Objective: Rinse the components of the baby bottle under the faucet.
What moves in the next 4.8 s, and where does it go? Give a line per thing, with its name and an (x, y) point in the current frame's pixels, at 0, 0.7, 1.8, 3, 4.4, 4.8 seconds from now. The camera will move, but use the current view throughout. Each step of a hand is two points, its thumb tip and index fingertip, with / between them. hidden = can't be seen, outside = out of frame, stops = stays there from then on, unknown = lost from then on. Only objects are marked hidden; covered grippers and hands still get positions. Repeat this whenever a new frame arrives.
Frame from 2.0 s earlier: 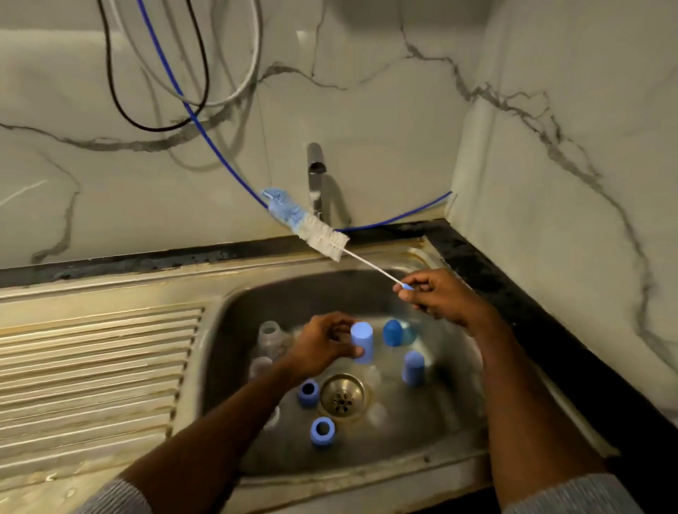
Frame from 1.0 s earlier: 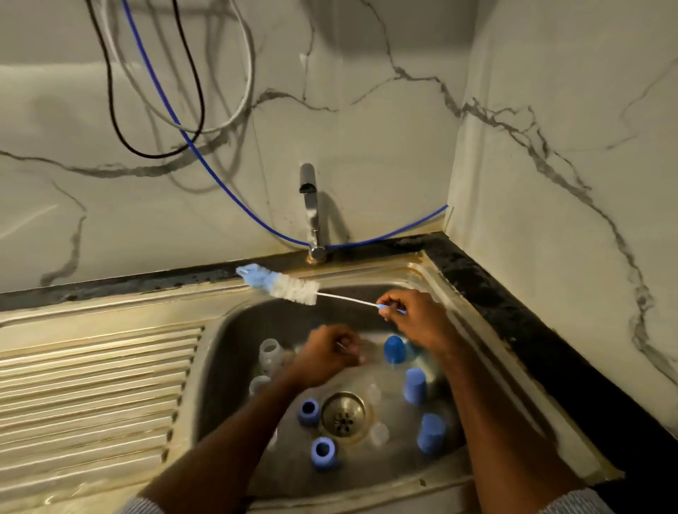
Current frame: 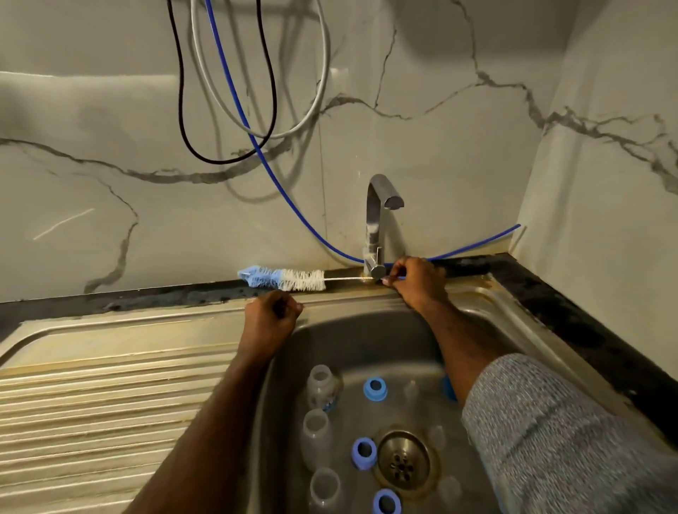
small clear printed baby bottle: (321, 388) (321, 388) (405, 328) (378, 335) (384, 327) (394, 329)
left hand: (300, 307)/(297, 307) (318, 328)/(317, 331) (384, 269)/(376, 259) (376, 251)/(375, 252) (384, 323)/(376, 307) (384, 320)/(384, 311)
right hand: (382, 280)/(392, 276) (369, 338)/(366, 327) (402, 307)/(410, 295) (369, 321)/(376, 307) (391, 312)/(377, 328) (402, 318)/(386, 336)

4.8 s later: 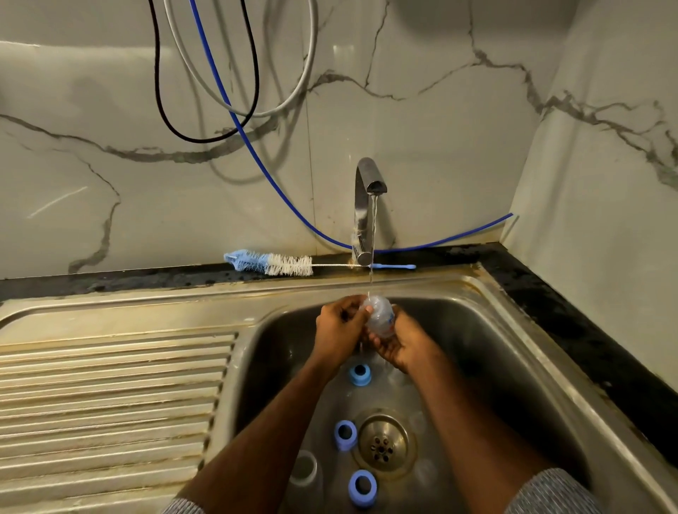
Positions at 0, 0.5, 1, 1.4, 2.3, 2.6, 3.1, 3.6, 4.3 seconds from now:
small clear printed baby bottle: (378, 316) (361, 316) (362, 312) (353, 315) (362, 311) (361, 324) (364, 314) (362, 341) (363, 335)
left hand: (368, 307)/(368, 298) (363, 312)/(358, 306) (374, 331)/(355, 309) (336, 309)/(363, 317) (370, 334)/(361, 312) (352, 346)/(359, 320) (331, 335)/(342, 325) (337, 334)/(345, 326) (337, 333)/(350, 322)
right hand: (387, 306)/(371, 323) (371, 294)/(366, 302) (361, 287)/(360, 305) (365, 284)/(345, 298) (360, 305)/(369, 292) (349, 333)/(358, 302) (353, 320)/(368, 297) (350, 330)/(365, 314) (350, 327)/(369, 311)

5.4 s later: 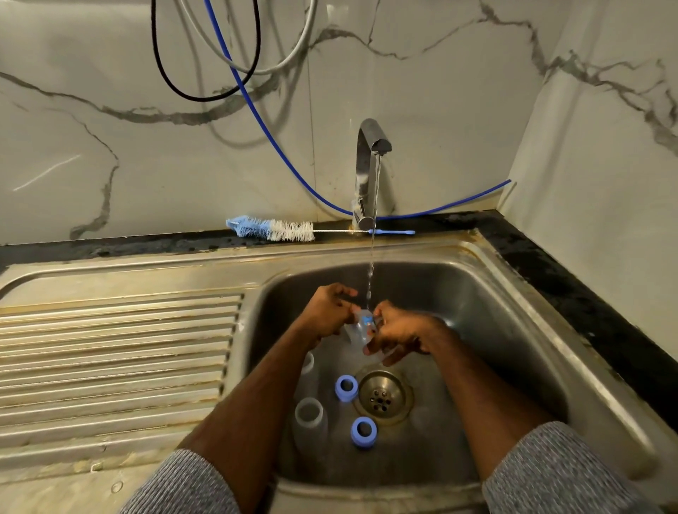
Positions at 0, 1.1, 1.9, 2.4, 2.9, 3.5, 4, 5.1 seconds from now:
small clear printed baby bottle: (360, 330) (368, 299) (368, 298) (369, 298) (359, 323) (319, 290) (82, 268) (32, 274)
left hand: (353, 315)/(356, 297) (353, 292)/(358, 297) (359, 303)/(354, 277) (344, 303)/(345, 313) (342, 325)/(334, 319) (215, 301)/(210, 306) (11, 320)/(7, 323) outside
right hand: (366, 354)/(369, 319) (358, 309)/(362, 283) (367, 310)/(370, 285) (366, 287)/(378, 284) (350, 331)/(358, 303) (301, 289)/(322, 257) (51, 292)/(83, 248) (26, 295)/(42, 249)

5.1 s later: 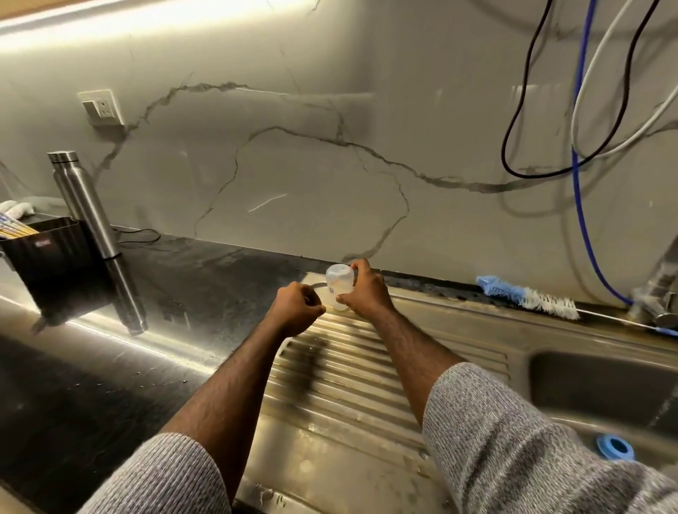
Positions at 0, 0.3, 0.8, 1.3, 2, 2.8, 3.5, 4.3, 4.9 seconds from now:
light blue screw ring: (614, 448) (614, 448) (614, 448) (621, 469) (647, 391) (654, 382) (669, 390) (660, 395) (650, 388)
left hand: (321, 308)/(318, 307) (337, 310)/(334, 307) (544, 338)/(547, 347) (607, 410)/(619, 419) (636, 413)/(641, 411) (660, 385)/outside (665, 387)/outside (656, 388)/outside (661, 404)/(672, 388)
right hand: (337, 300)/(352, 269) (358, 299)/(369, 273) (563, 366)/(564, 366) (629, 469)/(610, 435) (652, 400)/(648, 382) (666, 394)/(655, 370) outside/(674, 376) (664, 376)/(668, 382) (669, 384)/(660, 382)

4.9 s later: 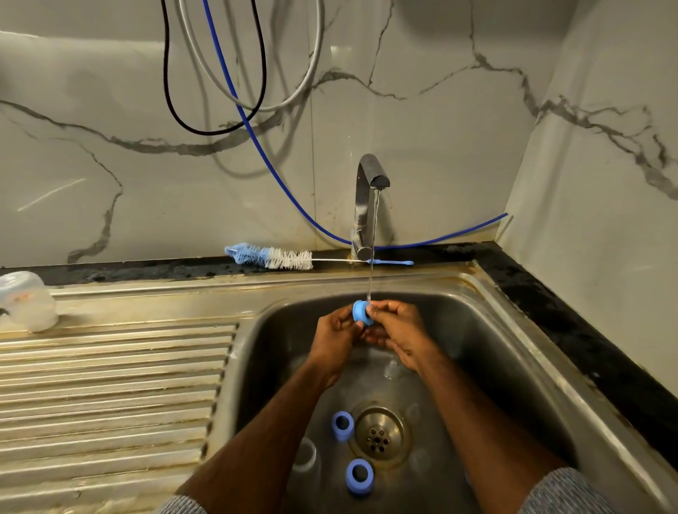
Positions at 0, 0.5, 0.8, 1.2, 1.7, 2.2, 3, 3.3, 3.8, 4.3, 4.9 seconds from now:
light blue screw ring: (362, 313) (366, 310) (366, 311) (364, 320) (367, 310) (357, 321) (360, 322) (364, 319) (360, 319) (371, 331) (373, 314)
left hand: (361, 326)/(369, 309) (362, 326)/(362, 306) (367, 324)/(368, 304) (349, 307)/(375, 319) (363, 320)/(370, 299) (344, 304)/(373, 327) (346, 308)/(372, 329) (353, 315)/(367, 305) (345, 309)/(369, 320) (360, 334)/(378, 333) (363, 321)/(370, 305)
right hand: (366, 307)/(365, 306) (364, 316)/(360, 305) (366, 311)/(361, 318) (359, 321)/(362, 306) (367, 307)/(369, 323) (360, 316)/(358, 312) (364, 316)/(358, 310) (370, 319)/(369, 326) (362, 309)/(375, 333) (372, 321)/(377, 326) (378, 321)/(375, 306)

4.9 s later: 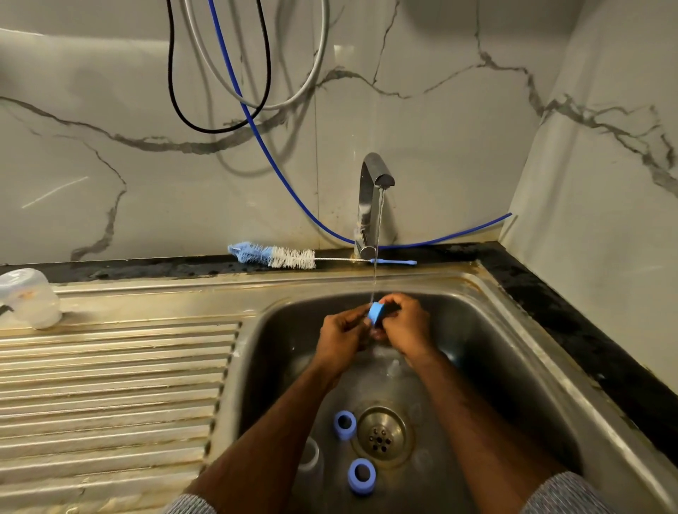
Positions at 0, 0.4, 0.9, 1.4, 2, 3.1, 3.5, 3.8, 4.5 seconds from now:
light blue screw ring: (376, 314) (367, 313) (375, 317) (377, 315) (366, 319) (328, 344) (140, 310) (84, 314) (82, 316)
left hand: (366, 321)/(373, 304) (367, 316)/(365, 303) (379, 325)/(376, 299) (376, 323)/(377, 308) (373, 326)/(374, 324) (270, 321)/(272, 322) (119, 325)/(119, 327) (38, 340)/(36, 345) (160, 300)/(161, 308)
right hand: (381, 320)/(378, 305) (376, 311)/(359, 311) (382, 299)/(372, 305) (387, 307)/(370, 310) (364, 311)/(366, 331) (325, 354)/(332, 330) (155, 324)/(162, 282) (98, 326)/(115, 292) (196, 318)/(196, 306)

